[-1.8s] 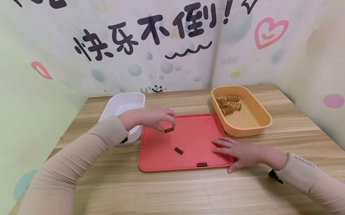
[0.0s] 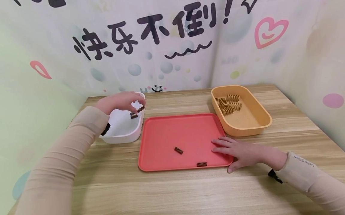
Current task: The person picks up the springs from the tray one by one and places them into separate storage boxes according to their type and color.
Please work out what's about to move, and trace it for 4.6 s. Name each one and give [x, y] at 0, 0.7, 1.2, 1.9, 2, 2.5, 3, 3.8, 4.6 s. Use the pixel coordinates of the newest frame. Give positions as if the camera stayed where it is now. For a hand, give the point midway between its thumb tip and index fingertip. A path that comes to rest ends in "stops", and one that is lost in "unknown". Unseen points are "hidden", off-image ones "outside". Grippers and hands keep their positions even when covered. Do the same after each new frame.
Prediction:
small brown spring: [141, 109] [133, 109] [131, 110] [128, 112] [127, 113] [126, 116] stops
left hand: [140, 110] [132, 110] [131, 112] [127, 113] [126, 114] [124, 117] [125, 117] [135, 106] [158, 114]

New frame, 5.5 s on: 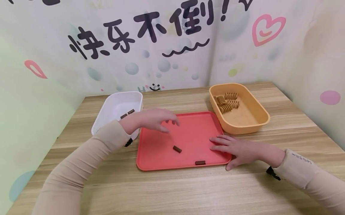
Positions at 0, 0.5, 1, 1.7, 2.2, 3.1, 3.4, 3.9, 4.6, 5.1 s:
small brown spring: [200, 162] [200, 162] [200, 162] [200, 162] [200, 162] [201, 162] [199, 162] [198, 160] [192, 154] [189, 151]
left hand: [174, 130] [185, 141] [194, 150] [200, 158] [201, 162] [200, 163] [199, 163] [197, 161] [191, 155] [189, 153]

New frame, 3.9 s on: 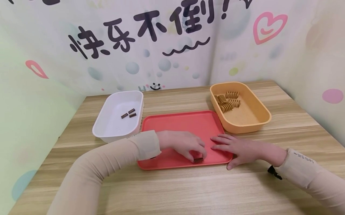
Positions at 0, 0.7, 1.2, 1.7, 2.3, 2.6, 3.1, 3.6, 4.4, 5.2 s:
small brown spring: [198, 159] [193, 153] [189, 151] [187, 149] [183, 144] [180, 141] [175, 136] [170, 131] [158, 121] [137, 112]
left hand: [198, 161] [192, 154] [189, 152] [186, 150] [183, 145] [180, 142] [175, 137] [170, 132] [158, 122] [137, 113]

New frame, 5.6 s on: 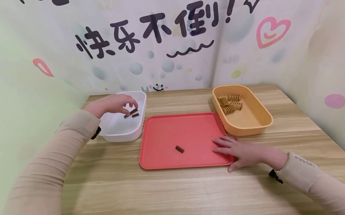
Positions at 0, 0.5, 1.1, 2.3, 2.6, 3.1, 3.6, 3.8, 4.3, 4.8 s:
small brown spring: [134, 111] [132, 113] [130, 114] [131, 116] stops
left hand: [133, 112] [131, 113] [130, 116] [129, 116] [129, 117] [131, 109] [155, 117] [164, 123] [181, 139] [183, 148]

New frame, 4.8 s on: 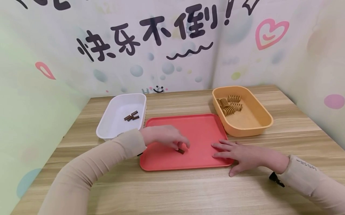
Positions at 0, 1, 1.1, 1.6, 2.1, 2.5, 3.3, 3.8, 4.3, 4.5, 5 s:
small brown spring: [181, 151] [180, 150] [180, 150] [180, 151] [171, 140] [158, 127] [135, 115] [134, 115] [134, 116] [134, 118] [135, 121]
left hand: [182, 149] [180, 153] [180, 153] [179, 152] [171, 142] [157, 129] [134, 117] [134, 115] [133, 118] [132, 119] [133, 122]

